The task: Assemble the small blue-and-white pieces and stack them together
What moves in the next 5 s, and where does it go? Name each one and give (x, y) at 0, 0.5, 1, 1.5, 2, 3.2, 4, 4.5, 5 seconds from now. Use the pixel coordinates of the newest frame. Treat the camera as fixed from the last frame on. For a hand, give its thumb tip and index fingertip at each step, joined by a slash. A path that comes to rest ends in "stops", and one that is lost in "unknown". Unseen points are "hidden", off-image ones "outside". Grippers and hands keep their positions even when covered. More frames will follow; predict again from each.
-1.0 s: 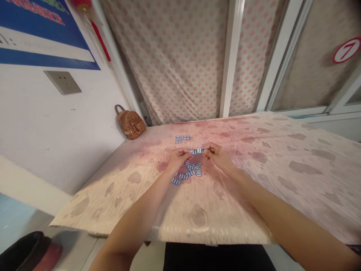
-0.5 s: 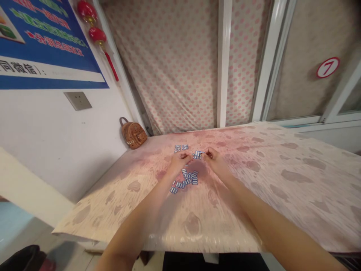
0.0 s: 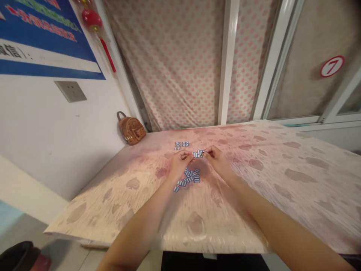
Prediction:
small blue-and-white striped piece cluster: (199, 154) (198, 156) (198, 157) (198, 157) (191, 152) (198, 157) stops
left hand: (195, 155)/(193, 156) (197, 156)/(197, 155) (198, 156)/(197, 157) (197, 156)/(197, 157) (190, 152)/(190, 154) (194, 157)/(196, 157) (196, 157)/(197, 158) (196, 156)/(197, 156) (195, 154)/(199, 160)
right hand: (204, 153)/(206, 155) (202, 155)/(205, 157) (201, 156)/(205, 159) (202, 155)/(204, 158) (199, 165)/(200, 165) (203, 157)/(204, 158) (202, 159)/(200, 152) (201, 159)/(198, 154) (200, 156)/(201, 161)

